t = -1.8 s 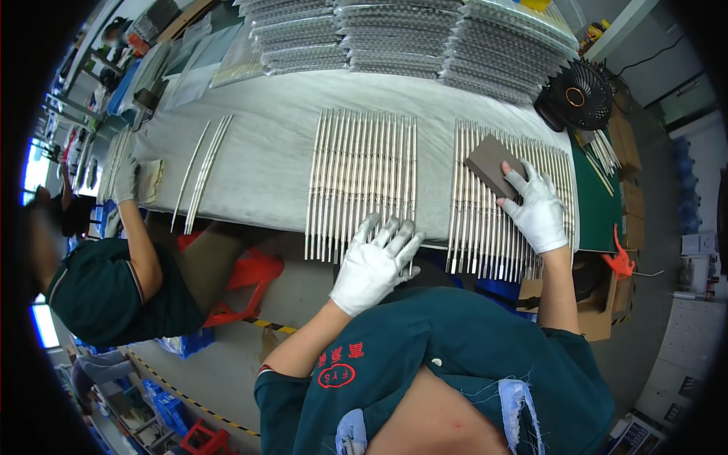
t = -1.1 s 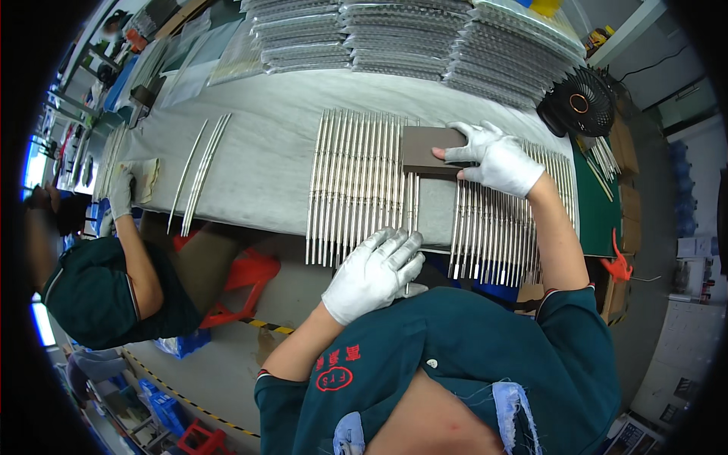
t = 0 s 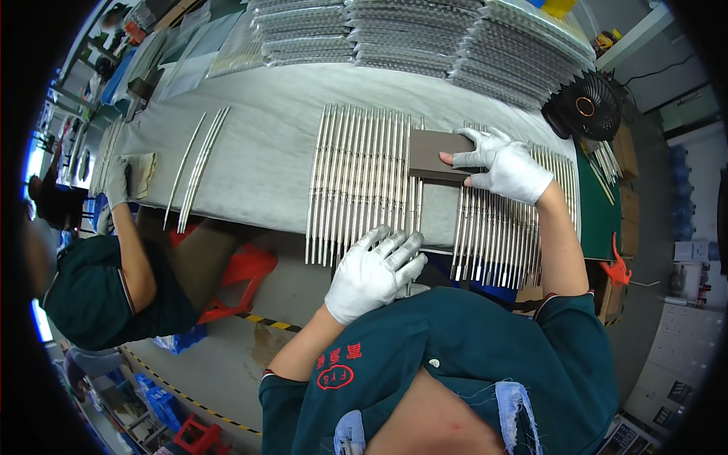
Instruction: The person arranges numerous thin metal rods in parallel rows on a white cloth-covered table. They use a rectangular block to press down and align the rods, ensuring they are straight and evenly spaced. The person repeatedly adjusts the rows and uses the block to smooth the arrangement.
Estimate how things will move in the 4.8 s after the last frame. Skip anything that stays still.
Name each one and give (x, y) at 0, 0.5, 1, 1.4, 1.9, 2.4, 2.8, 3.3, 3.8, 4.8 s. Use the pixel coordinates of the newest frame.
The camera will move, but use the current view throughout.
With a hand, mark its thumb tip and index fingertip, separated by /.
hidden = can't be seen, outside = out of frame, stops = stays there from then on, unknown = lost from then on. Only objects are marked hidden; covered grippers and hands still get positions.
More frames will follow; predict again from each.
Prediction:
dark grey rectangular block: (441, 155) (412, 153) (429, 155) (466, 149) (517, 155) stops
bunch of thin metal rods: (364, 182) (366, 181) (364, 181) (366, 180) (367, 183) (366, 182) (363, 185) (342, 183) stops
left hand: (421, 288)/(419, 257) (425, 286)/(421, 254) (423, 288)/(418, 254) (423, 287)/(419, 253) (415, 296)/(424, 235) (409, 274)/(394, 203) (369, 228)/(351, 174) (362, 252)/(337, 190) (393, 285)/(383, 222) (407, 293)/(413, 245)
right hand: (466, 184)/(441, 156) (442, 184)/(418, 156) (455, 182)/(432, 156) (488, 180)/(469, 152) (448, 230)/(443, 193) (417, 247)/(413, 198) (382, 266)/(362, 204) (399, 242)/(391, 183) (358, 133)/(363, 93) (385, 134)/(387, 98)

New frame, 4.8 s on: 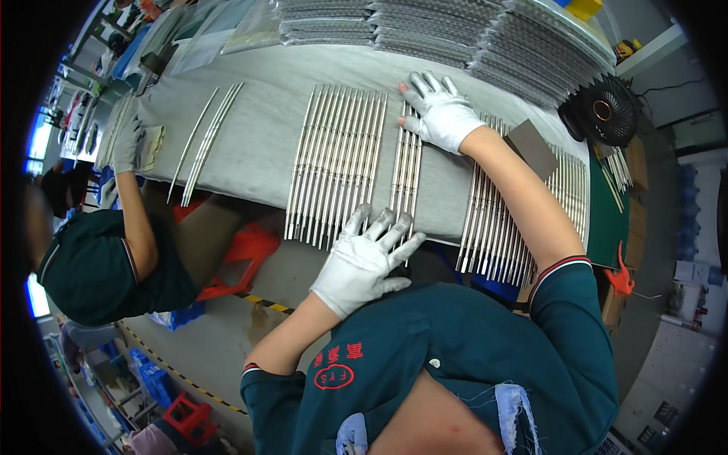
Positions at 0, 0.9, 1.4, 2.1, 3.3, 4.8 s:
left hand: (409, 282)/(420, 234) (410, 288)/(426, 247) (365, 271)/(364, 217) (385, 282)/(393, 237) (381, 281)/(387, 237) (353, 273)/(348, 226)
right hand: (398, 121)/(402, 85) (410, 124)/(415, 84) (344, 111)/(352, 72) (365, 114)/(371, 75) (367, 114)/(372, 74) (337, 112)/(340, 74)

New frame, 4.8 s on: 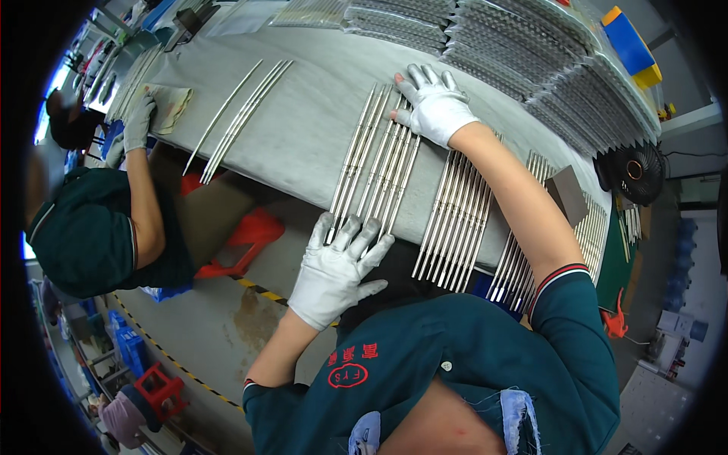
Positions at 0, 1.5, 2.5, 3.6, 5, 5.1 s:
bunch of thin metal rods: (406, 188) (433, 197) (430, 193) (421, 196) (435, 198) (435, 198)
left hand: (381, 284)/(387, 237) (404, 299)/(413, 256) (392, 283)/(397, 232) (369, 268)/(365, 216) (396, 278)/(403, 219) (421, 288)/(436, 236)
right hand: (390, 115)/(397, 76) (418, 120)/(426, 80) (384, 116)/(382, 81) (359, 108)/(360, 74) (417, 111)/(416, 70) (419, 119)/(417, 77)

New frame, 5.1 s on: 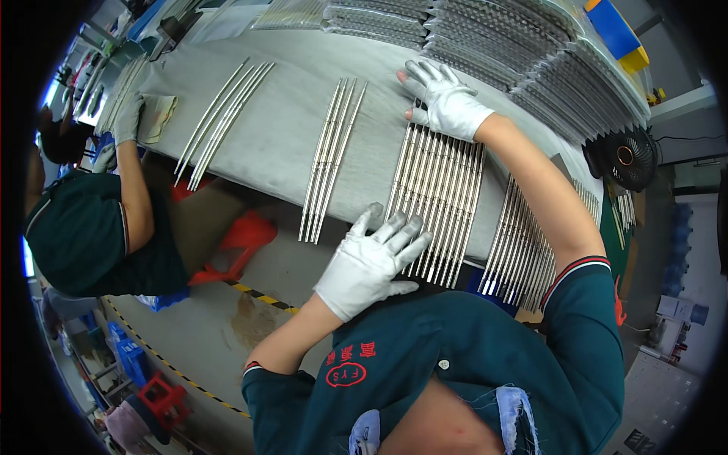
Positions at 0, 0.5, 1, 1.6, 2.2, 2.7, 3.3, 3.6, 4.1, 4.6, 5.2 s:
bunch of thin metal rods: (421, 193) (403, 186) (412, 187) (394, 181) (393, 182) (395, 182) (392, 183) (400, 187) (388, 184) (393, 183) (394, 180)
left hand: (411, 285)/(423, 231) (385, 280)/(392, 220) (418, 292)/(431, 239) (393, 280)/(397, 218) (393, 284)/(396, 220) (397, 284)/(404, 224) (395, 285)/(400, 227) (406, 293)/(416, 242) (389, 287)/(396, 235) (388, 285)/(400, 237) (445, 299)/(477, 262)
right hand: (403, 114)/(400, 73) (366, 112)/(363, 75) (392, 119)/(388, 83) (405, 35)/(383, 49) (371, 89)/(366, 65) (383, 108)/(380, 76) (374, 104)/(374, 72) (389, 107)/(387, 75) (367, 103)/(367, 70) (382, 103)/(382, 67) (439, 129)/(436, 88)

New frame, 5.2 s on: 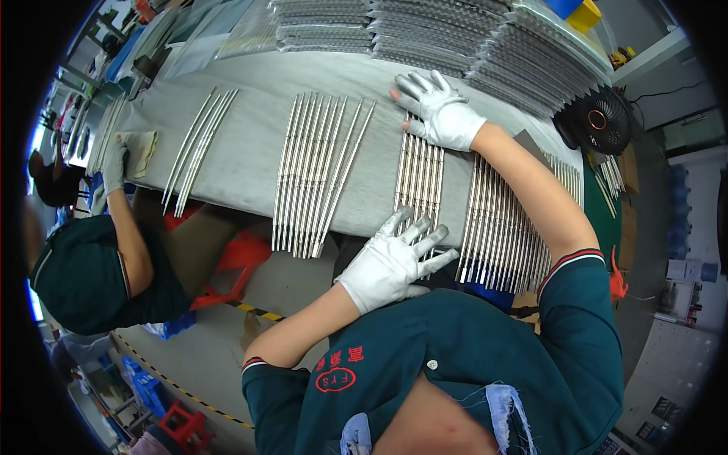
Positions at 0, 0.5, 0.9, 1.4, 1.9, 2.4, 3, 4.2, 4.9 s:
bunch of thin metal rods: (358, 182) (349, 181) (356, 182) (344, 179) (360, 180) (371, 179) (375, 180) (376, 181) (356, 179)
left hand: (427, 292)/(453, 251) (398, 289)/(415, 242) (413, 295)/(441, 266) (333, 236)/(315, 177) (330, 169)/(306, 142) (344, 178)/(326, 149) (388, 230)/(373, 159) (390, 233)/(374, 164) (354, 237)/(328, 173)
right hand: (399, 126)/(392, 87) (362, 122)/(355, 87) (396, 125)/(387, 92) (350, 111)/(343, 73) (367, 217)/(345, 174) (382, 240)/(357, 197) (392, 247)/(367, 209) (391, 249)/(364, 212) (366, 244)/(340, 207)

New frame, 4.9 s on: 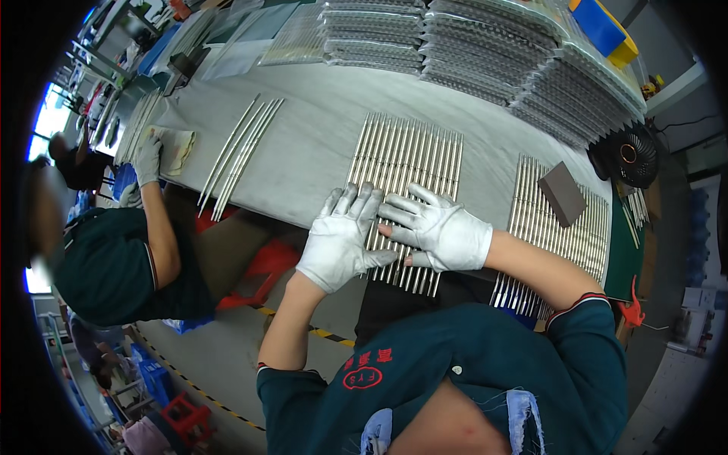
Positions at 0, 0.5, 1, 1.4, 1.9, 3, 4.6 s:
bunch of thin metal rods: (402, 200) (409, 201) (410, 201) (410, 204) (397, 203) (395, 202) (381, 203)
left hand: (396, 257)/(374, 192) (405, 263)/(385, 197) (397, 229)/(383, 172) (411, 157)/(414, 119) (389, 153)/(392, 118) (371, 159)/(366, 121) (320, 119)/(291, 90)
right hand: (407, 263)/(384, 226) (419, 265)/(394, 231) (430, 266)/(406, 231) (426, 199)/(418, 158) (400, 192)/(395, 151) (404, 196)/(395, 151) (341, 188)/(331, 153)

